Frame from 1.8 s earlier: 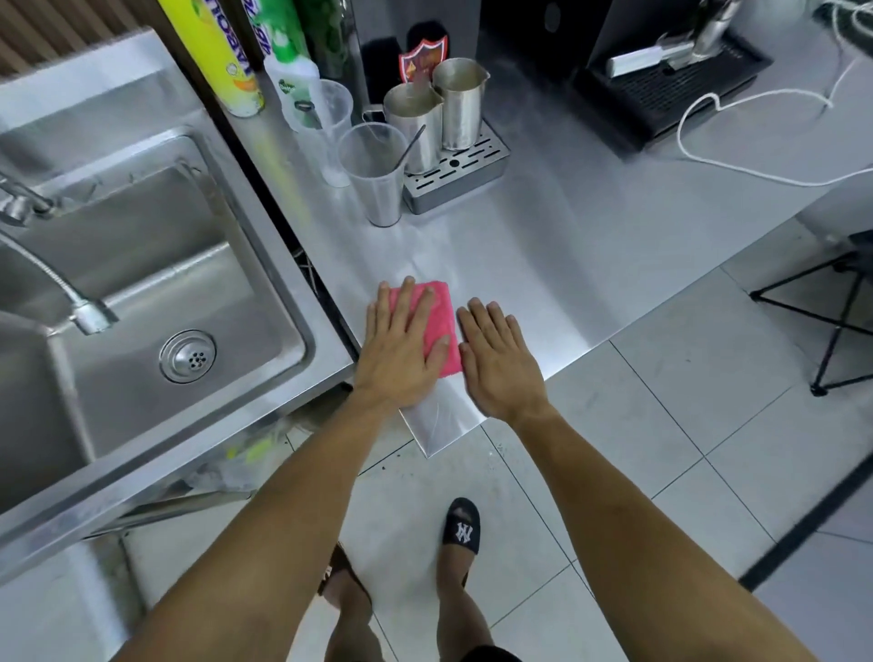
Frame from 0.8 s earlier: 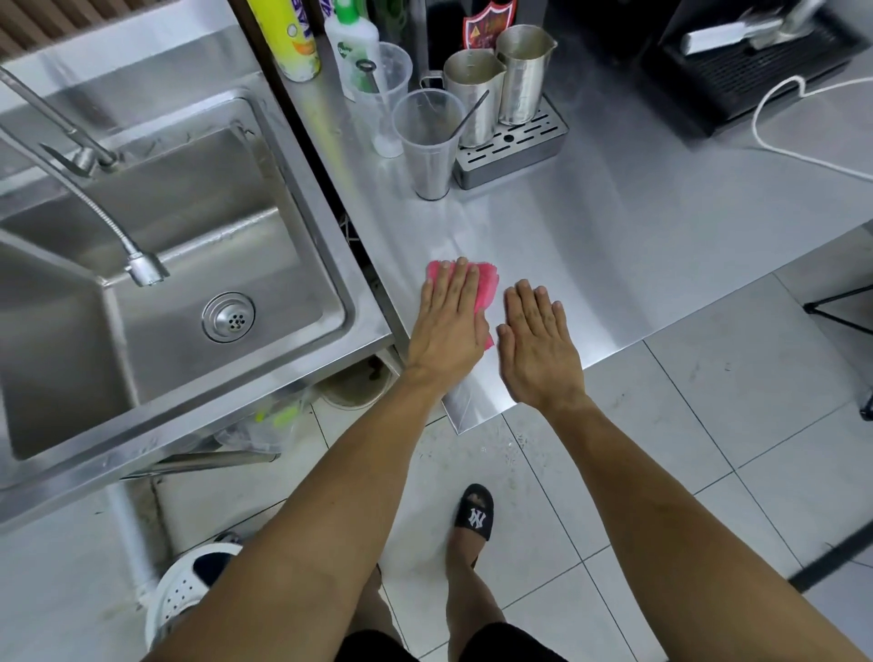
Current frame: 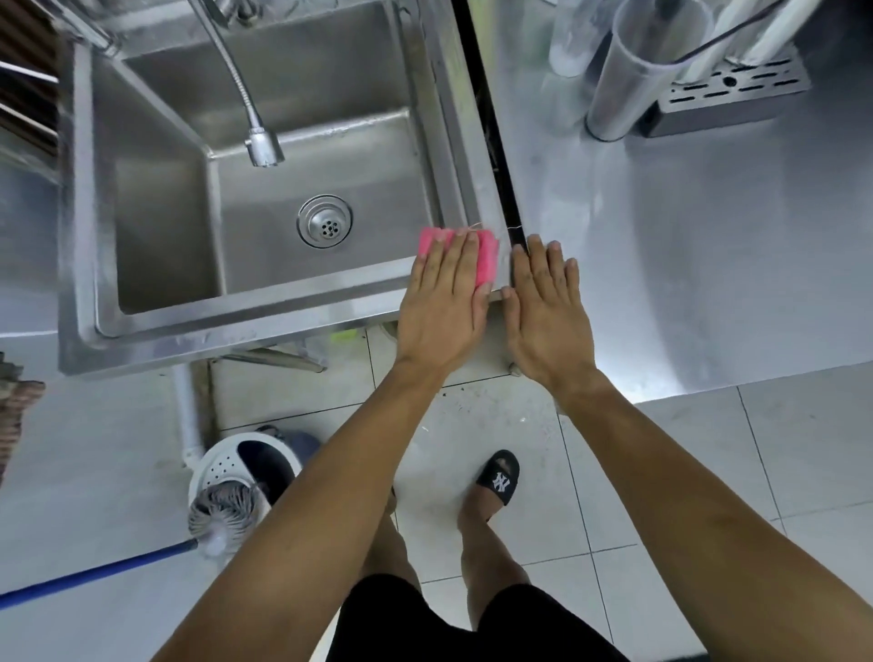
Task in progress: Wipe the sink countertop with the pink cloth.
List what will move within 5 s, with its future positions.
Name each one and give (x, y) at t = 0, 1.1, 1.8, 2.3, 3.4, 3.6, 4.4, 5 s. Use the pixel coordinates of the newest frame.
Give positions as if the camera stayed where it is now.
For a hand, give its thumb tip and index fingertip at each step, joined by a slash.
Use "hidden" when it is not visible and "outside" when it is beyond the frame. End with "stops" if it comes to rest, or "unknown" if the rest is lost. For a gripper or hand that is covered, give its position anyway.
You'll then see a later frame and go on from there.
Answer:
pink cloth: (457, 265) (300, 303) (240, 317) (185, 326) (193, 321) (171, 323) (155, 332) (154, 338)
left hand: (479, 281)/(464, 237) (316, 311)/(309, 274) (254, 319)/(249, 281) (205, 333)/(202, 292) (209, 328)/(212, 289) (185, 328)/(188, 290) (188, 328)/(157, 296) (185, 328)/(154, 311)
right hand: (511, 289)/(523, 247) (420, 290)/(424, 252) (408, 287)/(415, 251) (362, 292)/(374, 258) (293, 308)/(313, 266) (238, 325)/(243, 285) (244, 324)/(245, 288) (236, 334)/(221, 299)

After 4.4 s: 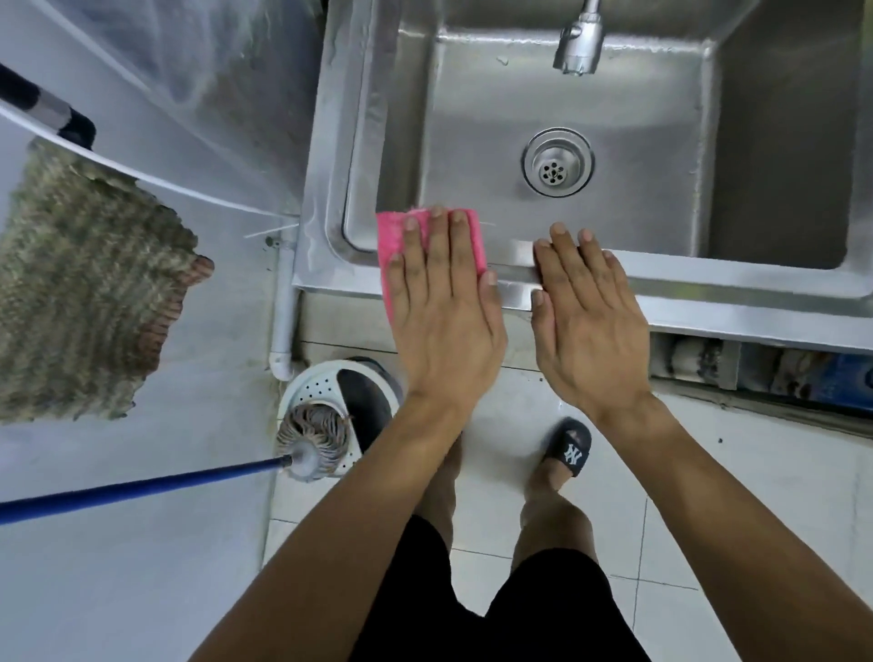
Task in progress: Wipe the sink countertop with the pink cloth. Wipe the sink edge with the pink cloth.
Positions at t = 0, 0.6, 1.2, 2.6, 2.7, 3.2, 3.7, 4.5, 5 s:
pink cloth: (432, 262) (433, 271) (395, 273) (341, 220) (347, 199) (352, 113) (340, 174) (324, 90) (340, 56)
left hand: (479, 271)/(447, 216) (476, 270)/(437, 233) (422, 280)/(404, 231) (372, 226)/(352, 167) (374, 197)/(359, 140) (375, 120)/(364, 59) (368, 182)/(350, 119) (350, 229)/(352, 175) (359, 202)/(337, 143)
right hand: (549, 287)/(556, 239) (535, 297)/(514, 243) (497, 292)/(470, 245) (447, 277)/(428, 234) (446, 276)/(427, 233) (443, 276)/(424, 232) (430, 272)/(408, 231) (355, 98)/(336, 57) (315, 62)/(298, 22)

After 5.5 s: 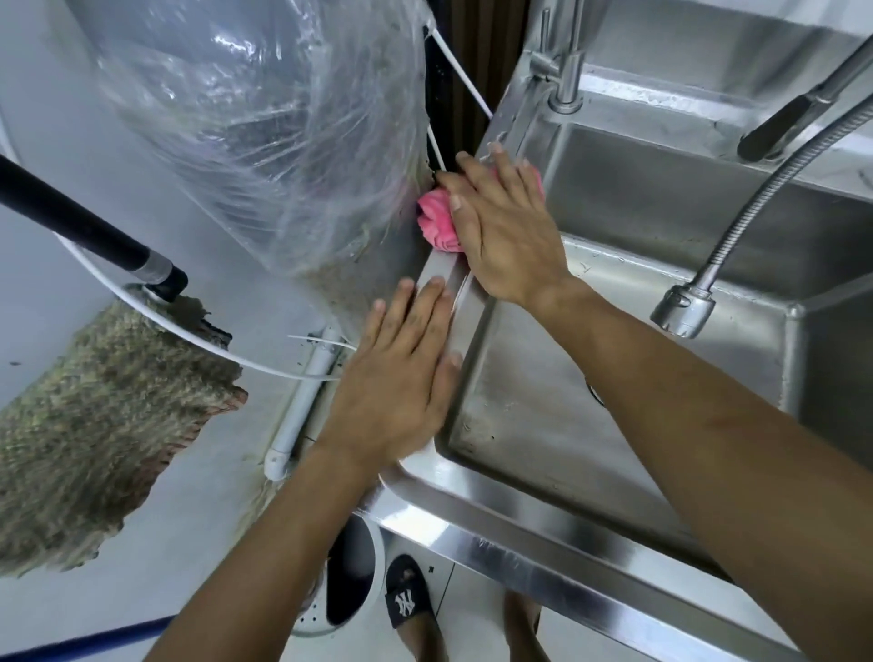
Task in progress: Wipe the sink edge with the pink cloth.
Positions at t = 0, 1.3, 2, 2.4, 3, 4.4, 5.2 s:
pink cloth: (475, 212) (507, 142) (518, 111) (526, 109) (528, 91) (517, 89) (515, 92)
left hand: (449, 351)/(442, 293) (485, 271)/(480, 225) (490, 267)/(484, 217) (489, 267)/(484, 218) (506, 242)/(501, 194) (503, 241)/(502, 190) (504, 237)/(496, 186)
right hand: (455, 197)/(442, 172) (496, 163)/(488, 114) (500, 124)/(499, 82) (503, 124)/(505, 78) (499, 114)/(505, 71) (498, 104)/(506, 62) (502, 108)/(494, 65)

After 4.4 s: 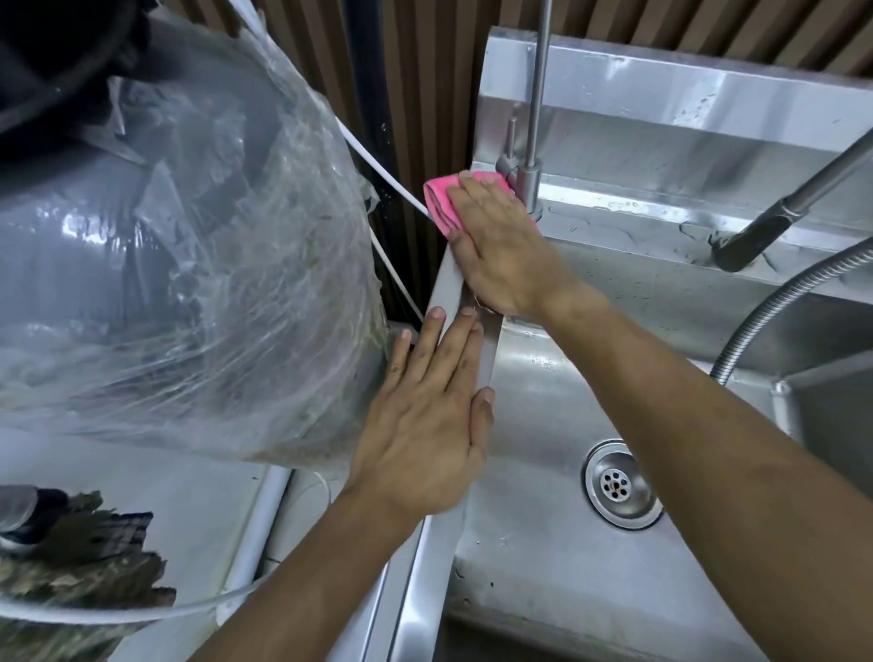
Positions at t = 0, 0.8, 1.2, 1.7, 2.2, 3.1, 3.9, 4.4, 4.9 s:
pink cloth: (473, 209) (471, 213) (485, 229) (575, 58) (569, 65) (496, 96) (560, 90) (603, 86) (650, 104)
left hand: (481, 386)/(471, 322) (482, 382)/(464, 319) (484, 383)/(469, 321) (515, 270)/(500, 221) (517, 277)/(502, 223) (517, 279)/(504, 224) (517, 280)/(502, 224) (510, 252)/(499, 220) (508, 238)/(496, 185)
right hand: (454, 226)/(457, 180) (460, 232)/(445, 186) (487, 253)/(465, 217) (547, 85)/(540, 6) (568, 123)/(540, 44) (514, 148)/(467, 101) unknown

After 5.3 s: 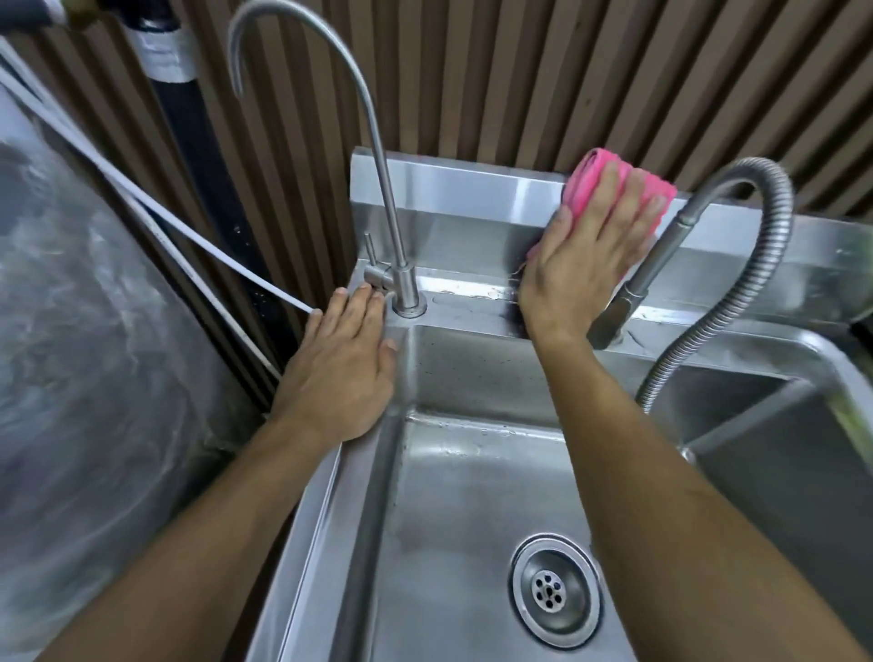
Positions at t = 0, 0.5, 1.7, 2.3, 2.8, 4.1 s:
pink cloth: (608, 207) (475, 189) (437, 247) (432, 259) (455, 274) (517, 300)
right hand: (573, 209)/(620, 171) (451, 221)/(459, 156) (426, 291)/(423, 218) (448, 243)/(433, 189) (476, 230)/(476, 179) (484, 323)/(506, 275)

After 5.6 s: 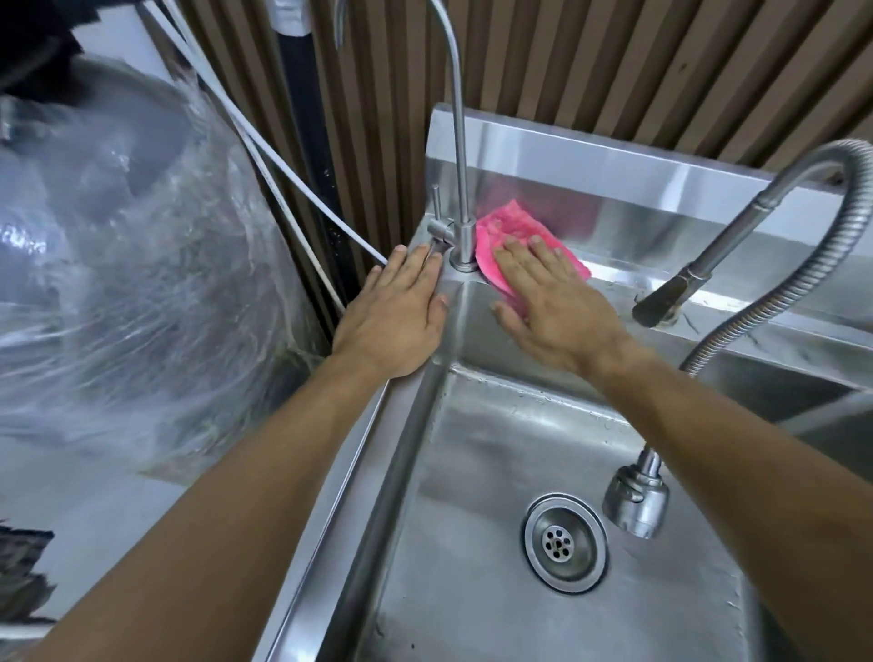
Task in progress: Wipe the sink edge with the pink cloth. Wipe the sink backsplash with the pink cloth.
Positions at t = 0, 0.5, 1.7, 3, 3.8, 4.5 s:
pink cloth: (527, 248) (575, 274) (593, 278) (590, 288) (599, 294) (798, 229)
left hand: (441, 290)/(434, 248) (440, 293)/(441, 258) (533, 264)/(544, 215) (519, 288)/(538, 243) (526, 300)/(531, 253) (642, 227)/(682, 162)
right hand: (495, 303)/(503, 249) (538, 287)/(575, 258) (568, 268)/(605, 245) (562, 263)/(595, 238) (573, 289)/(606, 251) (759, 218)/(808, 162)

